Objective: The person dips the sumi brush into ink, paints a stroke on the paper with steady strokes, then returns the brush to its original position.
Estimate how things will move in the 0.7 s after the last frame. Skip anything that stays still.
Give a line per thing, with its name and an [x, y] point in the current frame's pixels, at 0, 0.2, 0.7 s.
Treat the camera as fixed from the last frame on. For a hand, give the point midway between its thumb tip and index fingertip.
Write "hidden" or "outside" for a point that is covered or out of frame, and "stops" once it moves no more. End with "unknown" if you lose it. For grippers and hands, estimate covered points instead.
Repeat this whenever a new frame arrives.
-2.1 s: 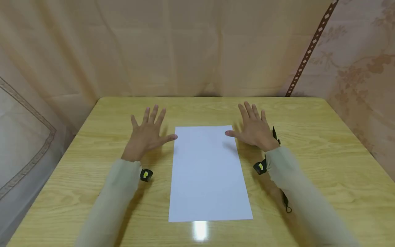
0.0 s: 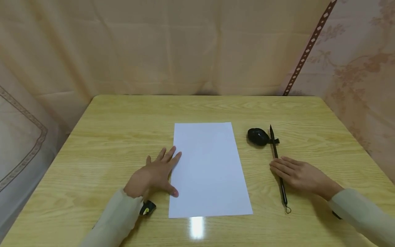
black sumi brush with hanging loop: [278, 164] [278, 159] [295, 134]
right hand: [280, 168] [281, 161] [288, 125]

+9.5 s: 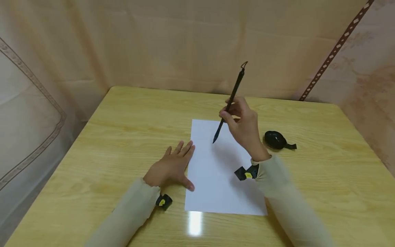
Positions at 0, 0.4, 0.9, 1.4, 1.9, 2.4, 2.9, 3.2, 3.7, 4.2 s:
black sumi brush with hanging loop: [229, 105] [220, 110] [218, 112] [215, 115] [215, 117] [218, 117] [219, 117] [219, 117] [222, 117] [223, 117]
right hand: [223, 108] [214, 113] [212, 116] [209, 118] [210, 120] [212, 121] [214, 120] [214, 120] [217, 120] [218, 121]

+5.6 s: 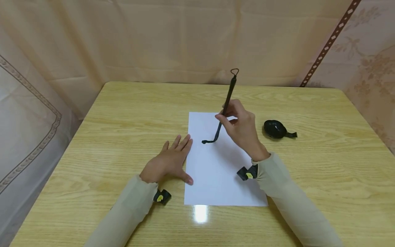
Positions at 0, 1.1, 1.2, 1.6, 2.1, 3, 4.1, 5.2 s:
black sumi brush with hanging loop: [225, 108] [232, 109] [233, 109] [236, 110] [241, 109] [249, 110] [256, 108] [256, 109]
right hand: [220, 112] [226, 113] [228, 113] [231, 113] [235, 113] [243, 114] [250, 112] [250, 111]

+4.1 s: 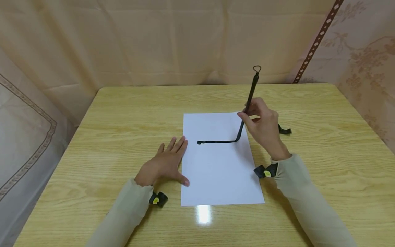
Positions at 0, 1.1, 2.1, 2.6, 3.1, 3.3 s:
black sumi brush with hanging loop: [248, 106] [247, 107] [245, 108] [250, 105] [251, 104] [256, 99]
right hand: [242, 110] [242, 110] [240, 112] [244, 108] [245, 106] [250, 102]

